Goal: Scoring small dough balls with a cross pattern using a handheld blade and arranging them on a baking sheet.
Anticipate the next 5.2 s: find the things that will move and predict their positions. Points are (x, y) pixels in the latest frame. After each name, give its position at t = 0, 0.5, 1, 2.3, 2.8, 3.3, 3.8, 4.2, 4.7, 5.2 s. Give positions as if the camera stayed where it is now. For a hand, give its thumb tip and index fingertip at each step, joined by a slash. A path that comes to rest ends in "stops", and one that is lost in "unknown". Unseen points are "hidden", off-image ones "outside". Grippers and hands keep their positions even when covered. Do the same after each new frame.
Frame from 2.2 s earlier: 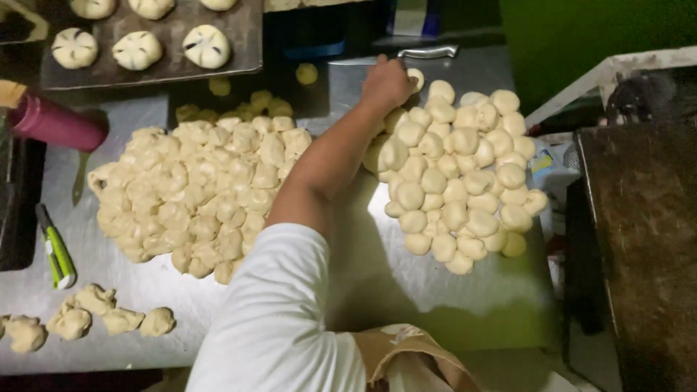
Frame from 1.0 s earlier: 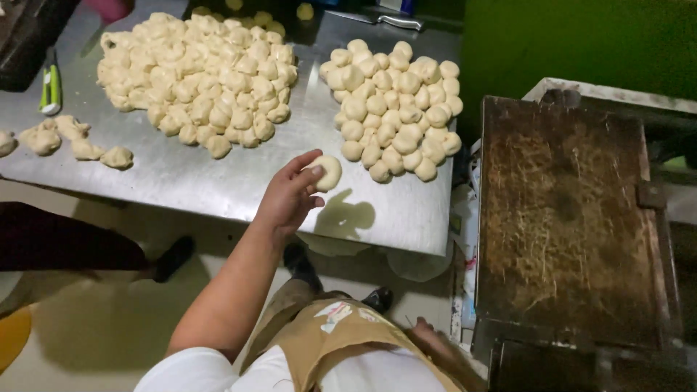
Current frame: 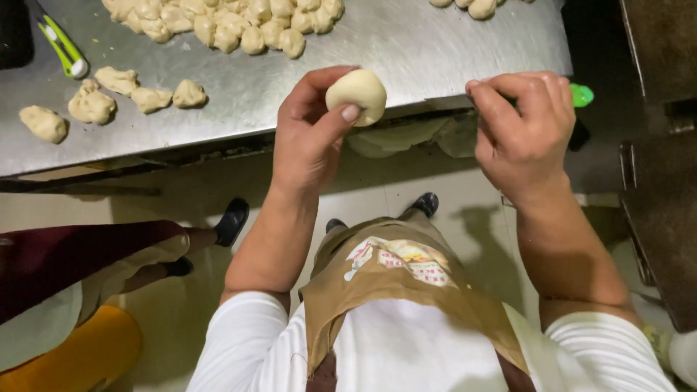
green-handled utility knife: (544, 94) (534, 91) outside hidden outside (595, 58) outside outside outside outside
small dough ball: (356, 97) (417, 92) (635, 16) outside stops
small dough ball: hidden hidden hidden outside outside outside (418, 78) (419, 84) (416, 67) (390, 60)
left hand: (360, 109)/(353, 76) (421, 103)/(422, 55) (678, 6)/outside outside outside outside/(390, 6) (423, 99)/(394, 62) (413, 75)/(413, 72) (415, 77)/(412, 47) (421, 86)/(402, 57)
right hand: (485, 90)/(473, 81) (500, 83)/(493, 76) outside outside outside (617, 53)/(607, 27) outside (422, 81)/(421, 73) (441, 64)/(428, 63) outside

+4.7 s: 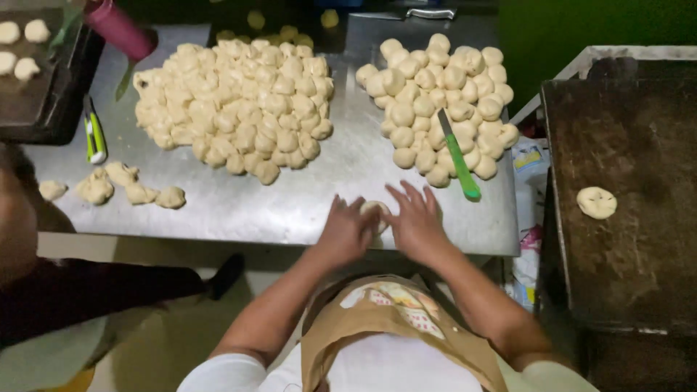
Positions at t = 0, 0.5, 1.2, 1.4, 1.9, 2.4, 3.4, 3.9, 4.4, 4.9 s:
green-handled utility knife: (458, 156) (441, 141) (425, 227) (433, 251) outside outside outside (541, 302) (442, 207) (442, 207)
small dough ball: (375, 216) (350, 206) (357, 176) (371, 202) (463, 350) outside (610, 286) stops
small dough ball: hidden hidden hidden hidden hidden hidden (432, 181) (421, 188) (374, 221) (371, 216)
left hand: (369, 227)/(372, 200) (374, 235)/(359, 207) (353, 181)/(346, 156) (363, 213)/(359, 178) (468, 365)/(471, 333) outside (452, 197)/(446, 172) (420, 198)/(420, 184) (365, 226)/(362, 219) (360, 242)/(368, 210)
right hand: (395, 220)/(386, 215) (437, 158)/(445, 135) (425, 220)/(414, 212) (433, 245)/(419, 234) outside outside outside (532, 297)/(532, 283) (390, 226)/(391, 208) (390, 228)/(375, 214)

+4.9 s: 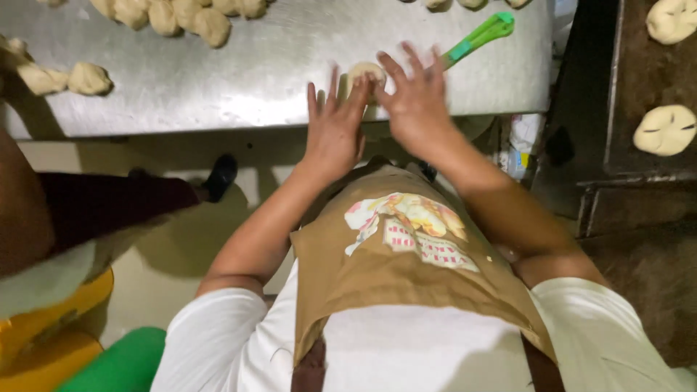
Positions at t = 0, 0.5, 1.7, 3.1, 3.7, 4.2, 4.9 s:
green-handled utility knife: (466, 46) (460, 76) (486, 255) outside outside (589, 155) (495, 37)
small dough ball: (366, 79) (341, 80) (406, 201) outside outside stops
small dough ball: hidden hidden hidden hidden hidden outside (459, 54)
left hand: (355, 116)/(362, 71) (364, 107)/(346, 72) (402, 215)/(402, 178) outside outside outside (475, 63)/(471, 34)
right hand: (391, 93)/(371, 76) (449, 79)/(448, 67) (487, 240)/(474, 224) outside outside (574, 159)/(581, 147) (446, 84)/(488, 28)

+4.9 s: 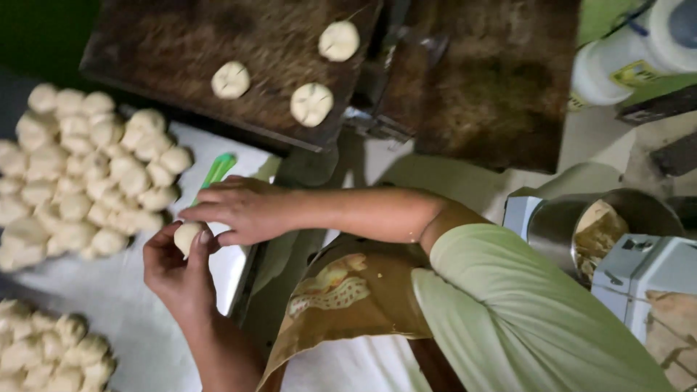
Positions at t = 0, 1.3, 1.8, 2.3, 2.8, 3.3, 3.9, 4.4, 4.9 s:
green-handled utility knife: (215, 176) (215, 176) (215, 176) (213, 193) (190, 258) (173, 346) (403, 177) (403, 112) (370, 25)
small dough ball: (192, 238) (207, 298) (209, 291) (201, 299) (207, 269) (141, 343) (309, 270) (336, 189) (312, 89)
left hand: (199, 234)/(178, 230) (207, 317)/(189, 311) (199, 294)/(185, 308) (204, 302)/(164, 308) (213, 273)/(196, 276) (138, 367)/(126, 346) (316, 279)/(291, 266) (355, 193)/(318, 168) (319, 83)/(291, 45)
right hand: (215, 248)/(180, 215) (229, 278)/(197, 286) (222, 233)/(197, 241) (228, 190)/(209, 181) (208, 255)/(189, 251) (181, 326)/(155, 344) (401, 165)/(380, 180) (379, 110)/(374, 117) (362, 20)/(356, 30)

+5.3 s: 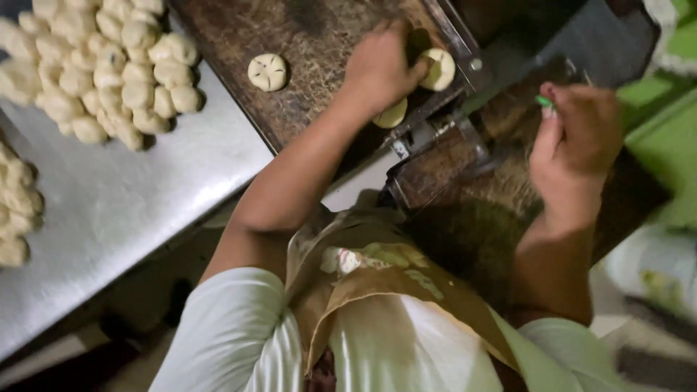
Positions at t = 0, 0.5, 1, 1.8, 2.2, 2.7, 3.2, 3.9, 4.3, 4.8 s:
green-handled utility knife: (548, 101) (345, 150) (174, 166) (184, 158) (195, 156) (212, 171) (79, 178) outside outside outside
small dough ball: (344, 148) (384, 118) stops
small dough ball: hidden (130, 140) (150, 223) (135, 220) (168, 213) (119, 226) (4, 207) outside outside outside
left hand: (424, 70)/(407, 40) (157, 145)/(123, 125) (141, 223)/(131, 209) (151, 244)/(113, 223) (160, 221)/(148, 206) (117, 226)/(99, 206) (11, 214)/(4, 204) outside outside outside
right hand: (554, 113)/(546, 93) (355, 152)/(353, 141) (195, 171)/(185, 168) (157, 213)/(140, 214) (193, 177)/(179, 153) (208, 167)/(200, 148) (101, 171)/(81, 174) (12, 197)/outside outside outside

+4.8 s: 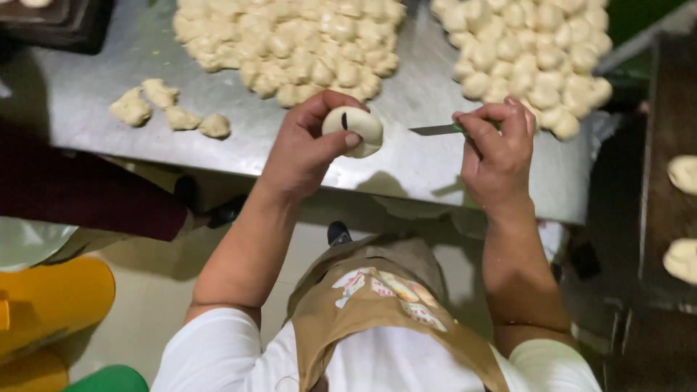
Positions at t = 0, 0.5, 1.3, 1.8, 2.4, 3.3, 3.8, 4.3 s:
green-handled utility knife: (463, 127) outside (613, 280) (497, 149) (519, 152) (519, 152) (512, 150) (504, 164)
small dough ball: (353, 131) (655, 208) outside stops
small dough ball: hidden hidden hidden (465, 15) (422, 168) (432, 163) (403, 143) (412, 144)
left hand: (365, 137)/(363, 106) (648, 210)/(673, 186) (461, 47)/(445, 34) (473, 26)/(466, 13) (418, 178)/(417, 157) (428, 161)/(420, 146) (426, 177)/(416, 145) (411, 153)/(405, 133)
right hand: (466, 121)/(452, 120) outside (603, 289)/(612, 261) (503, 154)/(506, 144) (450, 173)/(451, 145) (449, 179)/(435, 160) (487, 158)/(491, 137) (491, 158)/(493, 144)

